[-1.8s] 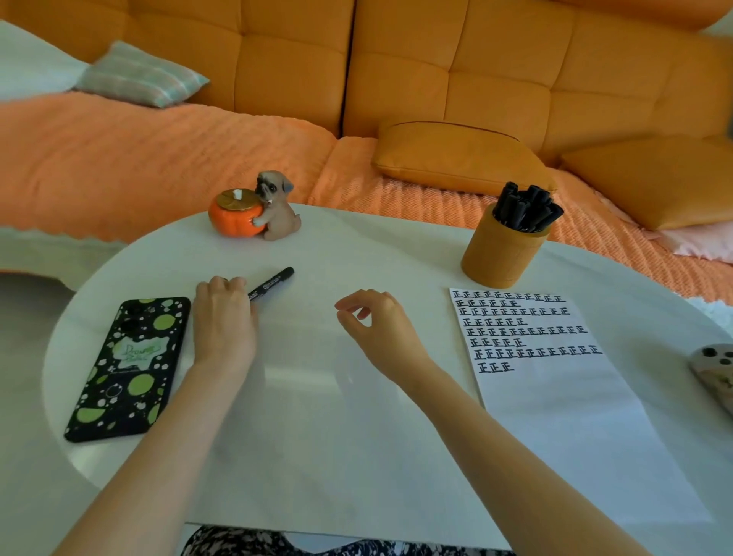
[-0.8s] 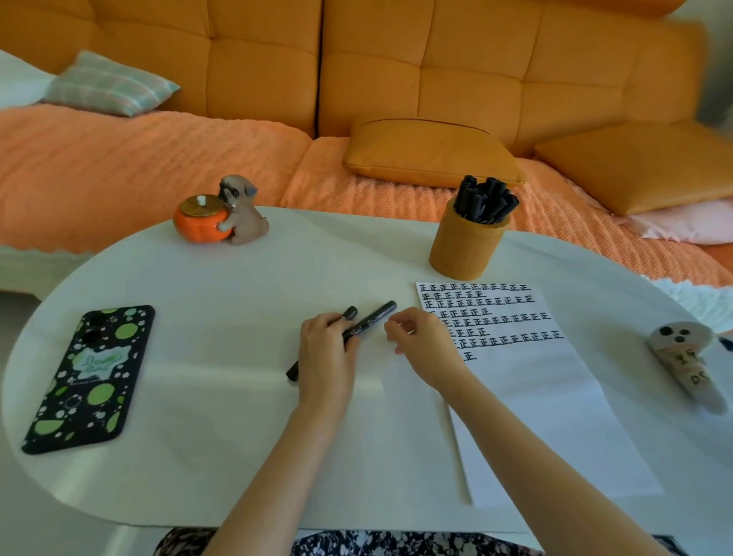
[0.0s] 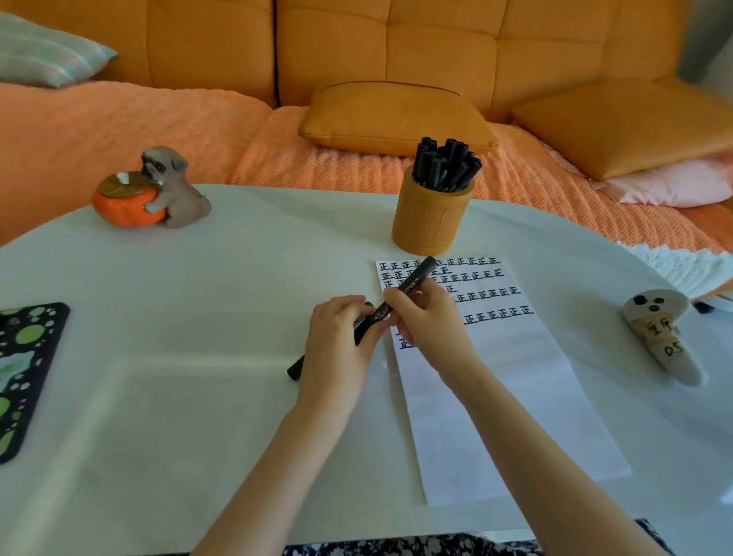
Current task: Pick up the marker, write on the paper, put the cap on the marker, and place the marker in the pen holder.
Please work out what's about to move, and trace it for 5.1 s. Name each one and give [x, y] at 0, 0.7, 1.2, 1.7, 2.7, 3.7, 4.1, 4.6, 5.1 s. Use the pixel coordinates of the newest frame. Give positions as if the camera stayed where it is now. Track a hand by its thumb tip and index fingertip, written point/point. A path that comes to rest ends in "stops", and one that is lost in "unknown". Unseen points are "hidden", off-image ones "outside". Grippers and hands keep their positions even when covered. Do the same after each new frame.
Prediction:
black marker: [389, 305] [436, 308] [500, 284] [503, 309] [494, 315] stops
left hand: [387, 313]/[375, 312] [427, 316]/[421, 342] [408, 317]/[414, 317] [434, 384]/[436, 373] stops
right hand: [390, 293]/[398, 306] [423, 299]/[436, 327] [479, 272]/[488, 289] [462, 293]/[473, 316] [459, 305]/[471, 326] [464, 316]/[477, 328] [464, 309]/[474, 327] [461, 306]/[473, 325] [462, 314]/[478, 330]

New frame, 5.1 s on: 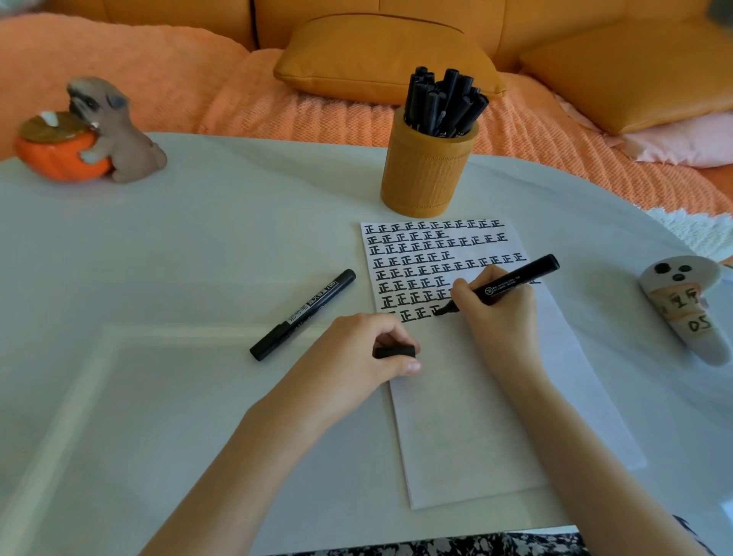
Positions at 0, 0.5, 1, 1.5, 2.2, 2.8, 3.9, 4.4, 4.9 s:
black marker: [498, 287] [496, 287] [507, 285] [528, 274] [467, 291] [464, 289] [511, 119] [528, 47] [481, 61]
black marker: [304, 314] [304, 314] [304, 314] [304, 314] [304, 314] [304, 314] [305, 310] [309, 299] [318, 296]
left hand: [423, 364]/[423, 351] [422, 364]/[422, 350] [423, 365]/[423, 351] [421, 328]/[426, 316] [439, 322]/[419, 309] [444, 313]/[431, 318] [320, 301]/[302, 265] [316, 294]/[316, 280] [323, 289]/[324, 278]
right hand: [458, 283]/[477, 302] [455, 283]/[473, 302] [470, 283]/[485, 299] [478, 253]/[499, 275] [430, 268]/[456, 310] [429, 286]/[456, 303] [521, 129]/[523, 124] [535, 28]/[535, 42] [474, 48]/[481, 39]

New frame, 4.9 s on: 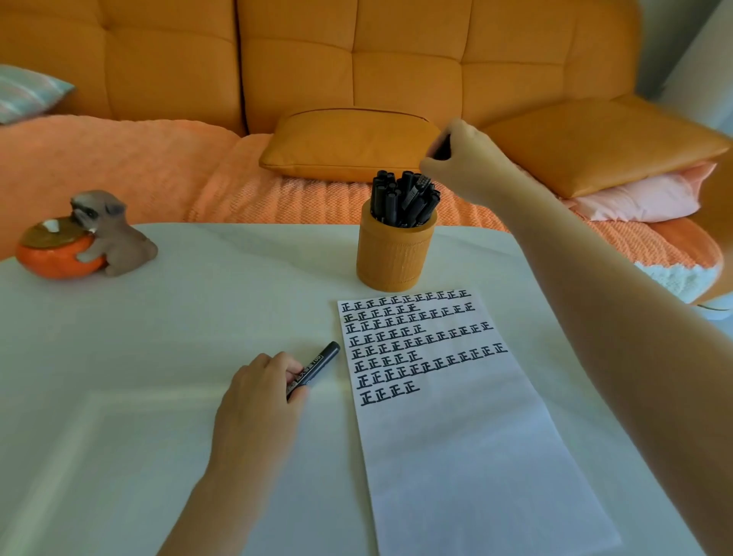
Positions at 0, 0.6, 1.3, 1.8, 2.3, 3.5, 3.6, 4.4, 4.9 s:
black marker: [431, 167] [412, 206] hidden hidden hidden hidden hidden hidden hidden
black marker: [295, 383] [302, 378] [334, 337] [387, 359] [405, 362] [477, 362] stops
left hand: [301, 373]/[303, 361] [308, 369]/[308, 357] [337, 342]/[346, 335] [378, 369]/[371, 382] [397, 372]/[390, 386] [391, 437]/[390, 425] stops
right hand: [423, 159]/[429, 151] [405, 161]/[410, 154] [421, 233]/[417, 250] [399, 320]/[387, 348] [413, 321]/[409, 351] [440, 345]/[451, 373] [439, 345]/[448, 373] [443, 348]/[454, 376] [443, 356]/[456, 380]

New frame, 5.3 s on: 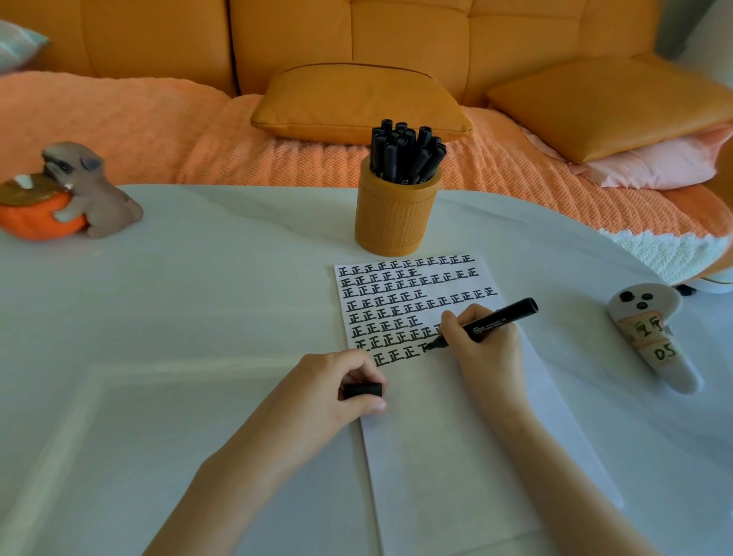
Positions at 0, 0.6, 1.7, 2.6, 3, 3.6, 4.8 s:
black marker: [481, 326] [479, 326] [479, 327] [475, 317] [440, 327] [431, 327] [496, 101]
left hand: [388, 402]/[389, 391] [387, 401]/[388, 391] [387, 401]/[388, 391] [389, 356]/[388, 338] [406, 356]/[388, 339] [405, 344]/[392, 346] [405, 184]/[376, 124]
right hand: [447, 315]/[454, 343] [442, 313]/[446, 342] [442, 320]/[455, 346] [434, 294]/[454, 326] [412, 302]/[426, 339] [393, 309]/[417, 342] [508, 82]/[516, 92]

